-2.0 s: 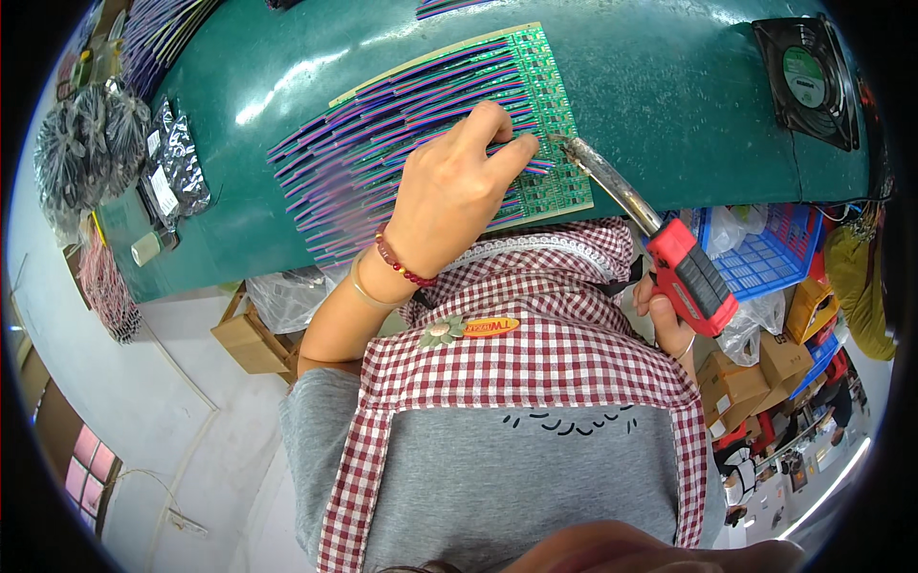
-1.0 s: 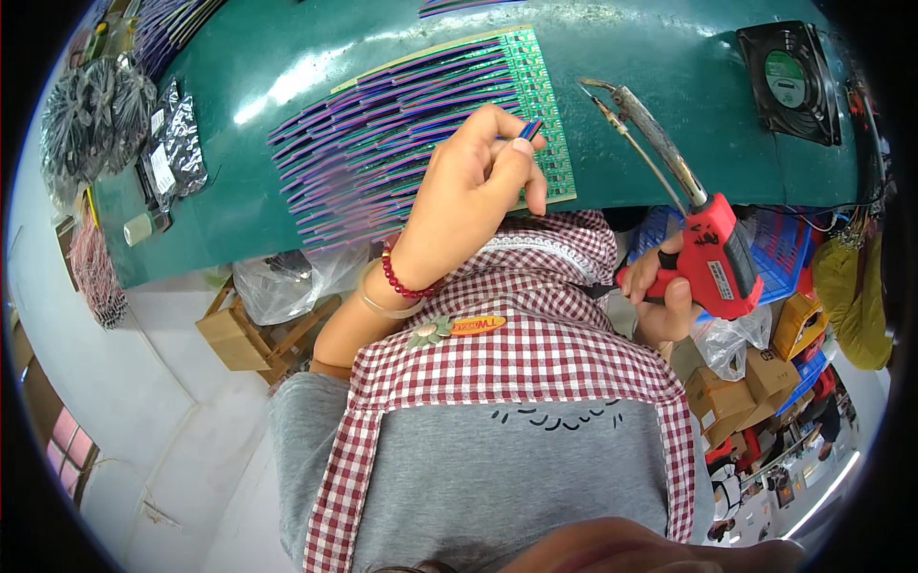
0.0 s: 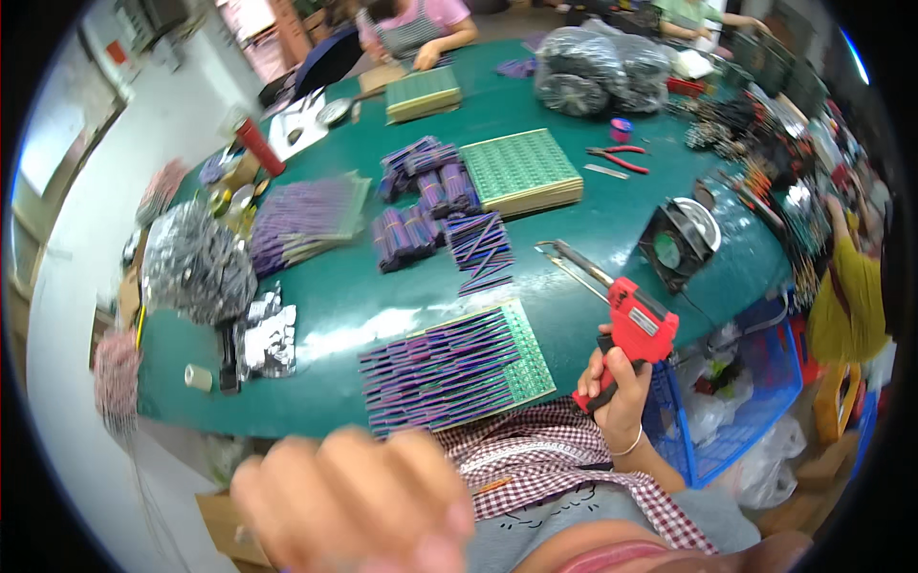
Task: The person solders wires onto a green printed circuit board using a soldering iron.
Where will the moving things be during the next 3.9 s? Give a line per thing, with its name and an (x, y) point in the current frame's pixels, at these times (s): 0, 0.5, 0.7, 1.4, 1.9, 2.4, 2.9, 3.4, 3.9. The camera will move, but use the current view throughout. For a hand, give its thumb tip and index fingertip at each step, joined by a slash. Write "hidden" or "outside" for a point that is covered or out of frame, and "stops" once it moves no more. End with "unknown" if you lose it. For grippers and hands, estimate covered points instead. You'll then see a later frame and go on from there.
red soldering gun: (635, 318) (662, 356) (681, 365) (711, 317) (684, 330) (665, 340) (652, 393) (635, 410) (644, 418)
small bunch of multicolored ribbon wires: (541, 502) outside outside outside outside (522, 489) (517, 390) stops
right hand: (611, 352)/(605, 326) (637, 386)/(628, 360) (655, 398)/(646, 371) (687, 345)/(674, 318) (664, 348)/(651, 326) (648, 364)/(636, 344) (638, 418)/(624, 402) (617, 441)/(609, 420) (618, 450)/(613, 425)

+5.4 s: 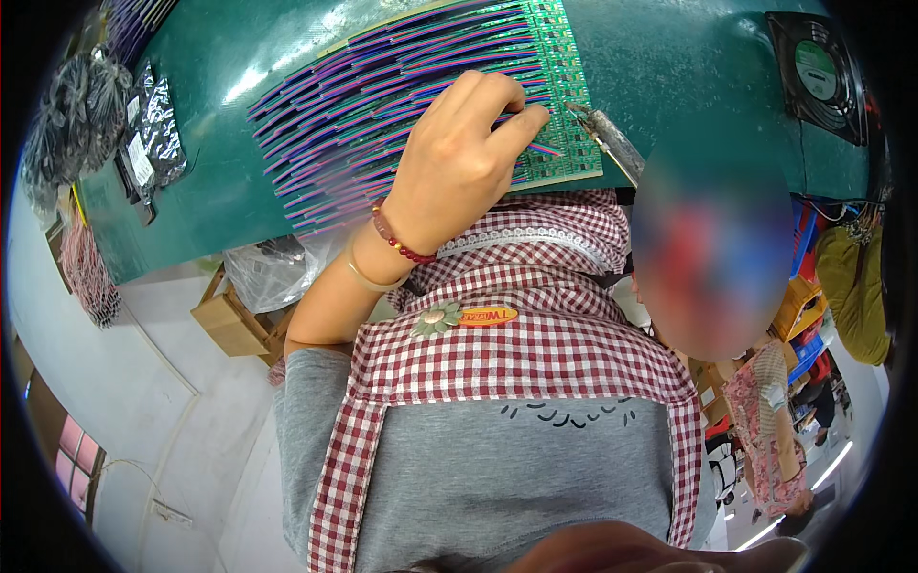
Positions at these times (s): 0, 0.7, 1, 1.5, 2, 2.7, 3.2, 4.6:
red soldering gun: (686, 246) (684, 267) (704, 271) (713, 273) (704, 269) (685, 271) stops
small bunch of multicolored ribbon wires: hidden (539, 149) (536, 143) (532, 134) (507, 126) (515, 133) stops
right hand: (647, 292)/(644, 266) (638, 297)/(652, 246) (656, 305)/(661, 241) (673, 306)/(670, 238) (667, 304)/(661, 241) (633, 301)/(646, 247) (638, 301)/(651, 243) (633, 304)/(645, 248)

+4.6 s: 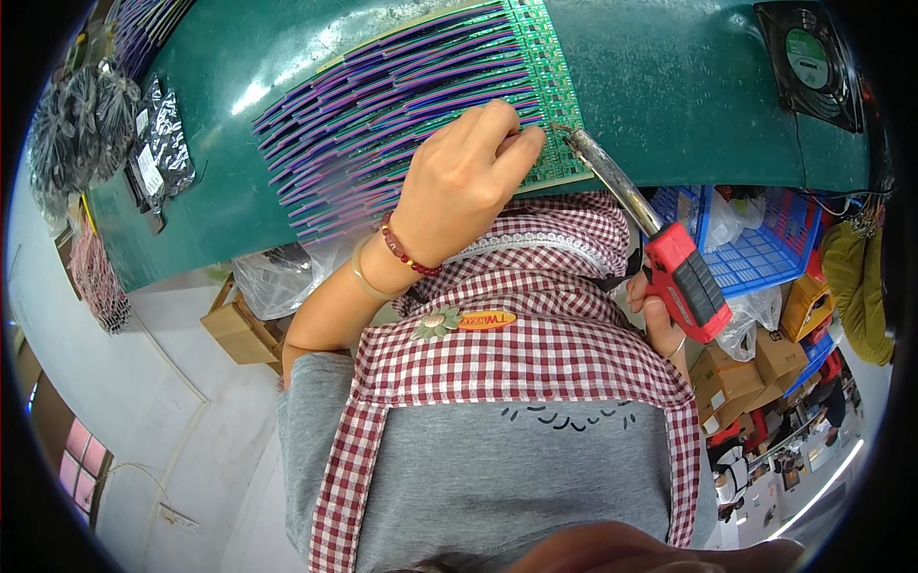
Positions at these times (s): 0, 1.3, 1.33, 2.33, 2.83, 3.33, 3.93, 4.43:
right hand: (634, 306)/(646, 250) (636, 301)/(650, 262) (641, 305)/(653, 257) (628, 309)/(638, 261) (633, 307)/(640, 267) (627, 300)/(627, 288) (630, 309)/(636, 273) (634, 311)/(642, 268)

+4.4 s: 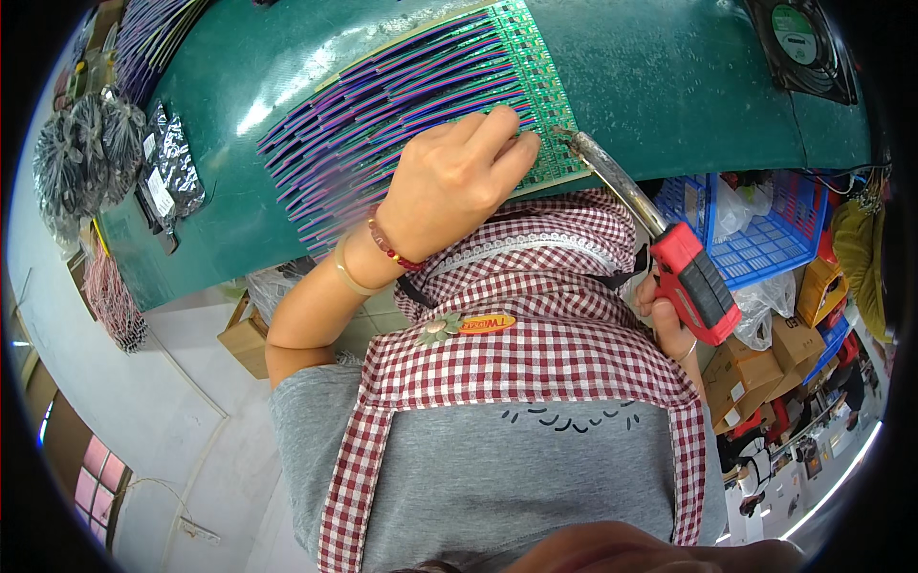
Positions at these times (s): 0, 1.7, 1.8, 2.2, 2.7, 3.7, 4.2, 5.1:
red soldering gun: (690, 274) (684, 266) (686, 264) (767, 274) hidden (710, 253) (729, 225) (664, 139)
left hand: (506, 158)/(526, 143) (508, 151)/(528, 135) (508, 151)/(529, 134) (517, 141)/(534, 129) (510, 136)/(515, 130) (522, 126)/(518, 125) (528, 137)/(524, 135) (527, 130)/(522, 132)
right hand: (642, 306)/(649, 262) (641, 297)/(645, 262) (646, 297)/(651, 254) (732, 302)/(726, 238) (870, 177)/(861, 157) (676, 293)/(669, 232) (689, 260)/(679, 209) (591, 175)/(599, 125)

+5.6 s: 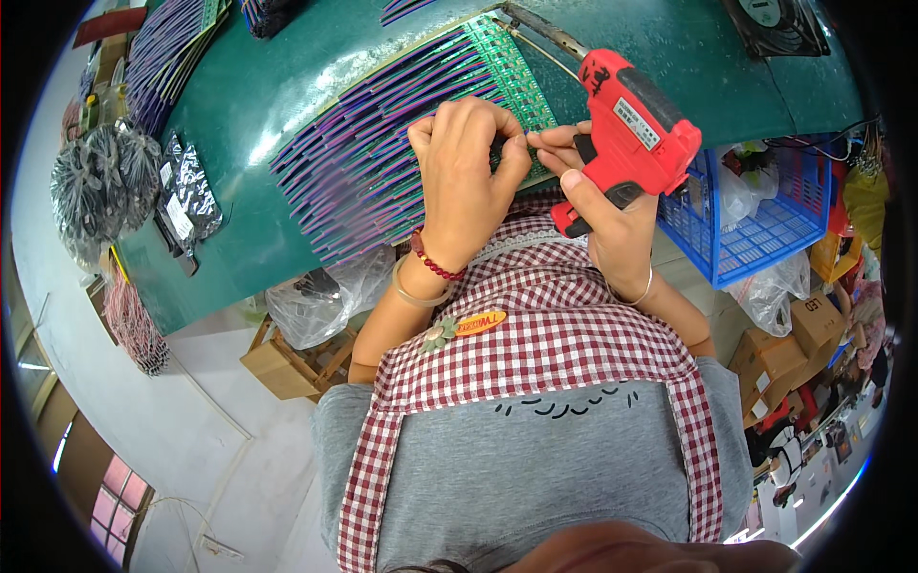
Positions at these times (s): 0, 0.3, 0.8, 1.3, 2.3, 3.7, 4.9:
red soldering gun: (633, 125) (654, 134) (706, 238) (700, 235) (722, 228) (716, 222) (684, 245)
left hand: (515, 139)/(511, 138) (514, 135)/(510, 132) (514, 127)/(511, 124) (517, 129)/(513, 127) (507, 146)/(513, 139) (494, 150)/(496, 137) (499, 155)/(514, 145)
right hand: (569, 170)/(570, 123) (591, 172)/(595, 124) (668, 268)/(660, 220) (659, 265)/(655, 220) (681, 257)/(674, 207) (679, 248)/(671, 207) (644, 274)/(643, 236)

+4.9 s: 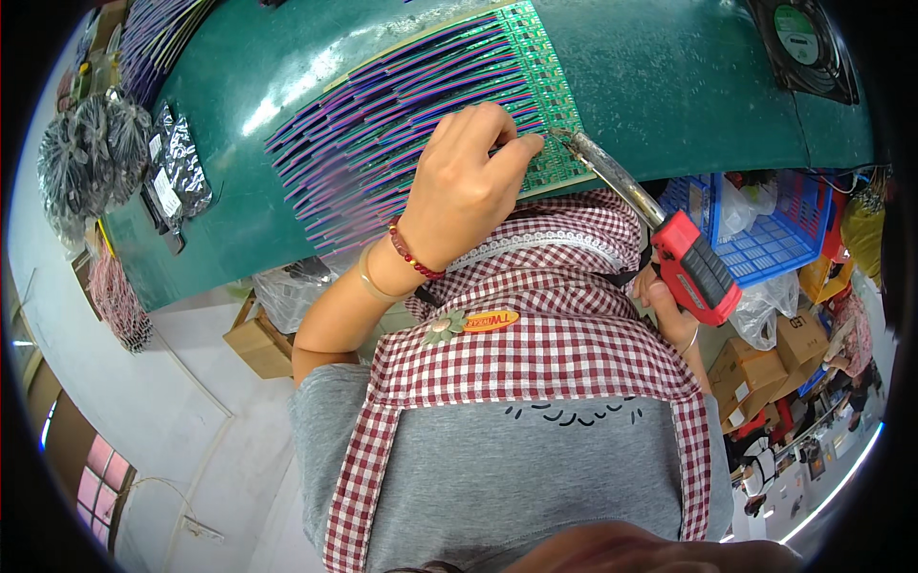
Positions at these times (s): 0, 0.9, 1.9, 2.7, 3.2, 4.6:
right hand: (647, 285)/(648, 247) (642, 289)/(647, 257) (647, 288)/(654, 248) (643, 289)/(653, 251) (646, 291)/(655, 252) (641, 283)/(644, 268)

